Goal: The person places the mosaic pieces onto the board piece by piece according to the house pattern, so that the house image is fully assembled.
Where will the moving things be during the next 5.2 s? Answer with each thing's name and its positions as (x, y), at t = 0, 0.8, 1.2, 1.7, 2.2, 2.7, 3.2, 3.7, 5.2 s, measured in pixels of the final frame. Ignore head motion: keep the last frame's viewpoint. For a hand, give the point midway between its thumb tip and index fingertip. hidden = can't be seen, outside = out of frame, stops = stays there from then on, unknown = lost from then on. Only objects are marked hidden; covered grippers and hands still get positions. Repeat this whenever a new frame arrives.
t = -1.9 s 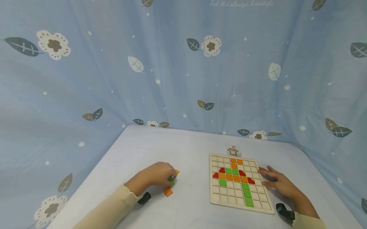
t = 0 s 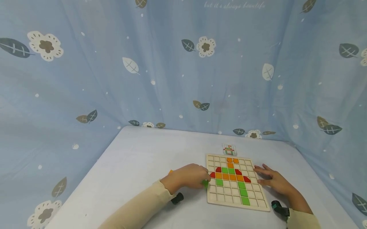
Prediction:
green square mosaic tile: (205, 183) (216, 183) (219, 186) (221, 188) stops
left hand: (204, 187) (214, 188) (218, 192) (220, 194) (219, 194) (218, 195) (207, 189) (187, 183) (161, 187)

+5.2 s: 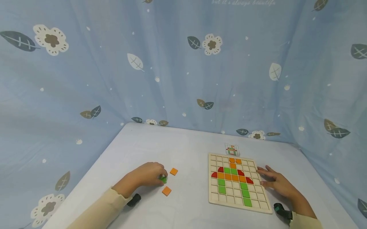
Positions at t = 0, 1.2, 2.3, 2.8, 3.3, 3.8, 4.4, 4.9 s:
green square mosaic tile: (163, 179) (184, 179) (210, 189) (218, 193) (222, 195) stops
left hand: (162, 185) (183, 185) (210, 196) (217, 200) (221, 203) (223, 204) (222, 205) (218, 201)

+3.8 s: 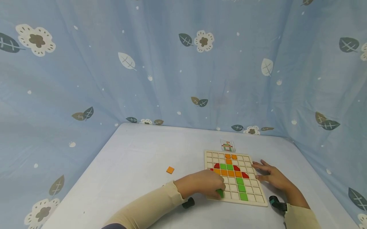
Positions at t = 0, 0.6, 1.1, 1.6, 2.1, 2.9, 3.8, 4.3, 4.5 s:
orange square mosaic tile: (170, 170) (170, 170) (170, 170) hidden hidden (170, 169) (177, 168) (186, 170) (189, 170)
left hand: (220, 200) (218, 201) (214, 197) (196, 181) (181, 174) (171, 172) (176, 172) (185, 175) (188, 175)

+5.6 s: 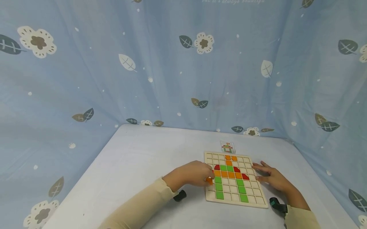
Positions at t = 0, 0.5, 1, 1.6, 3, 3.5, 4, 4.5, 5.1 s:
orange square mosaic tile: (209, 181) (222, 187) (231, 191) (236, 196) stops
left hand: (210, 186) (224, 194) (233, 199) (237, 204) (218, 196) (201, 192) (185, 190) (171, 192) (165, 198)

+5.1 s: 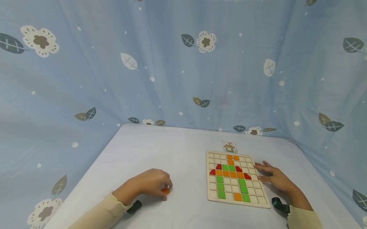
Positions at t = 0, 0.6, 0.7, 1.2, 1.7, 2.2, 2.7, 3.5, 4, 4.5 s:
orange square mosaic tile: (166, 190) (167, 191) (169, 190) (174, 188) (183, 184) (196, 183) (208, 187) (225, 192) (229, 195) (230, 195)
left hand: (167, 197) (165, 195) (166, 195) (172, 192) (181, 188) (195, 189) (208, 192) (225, 197) (227, 200) (229, 201)

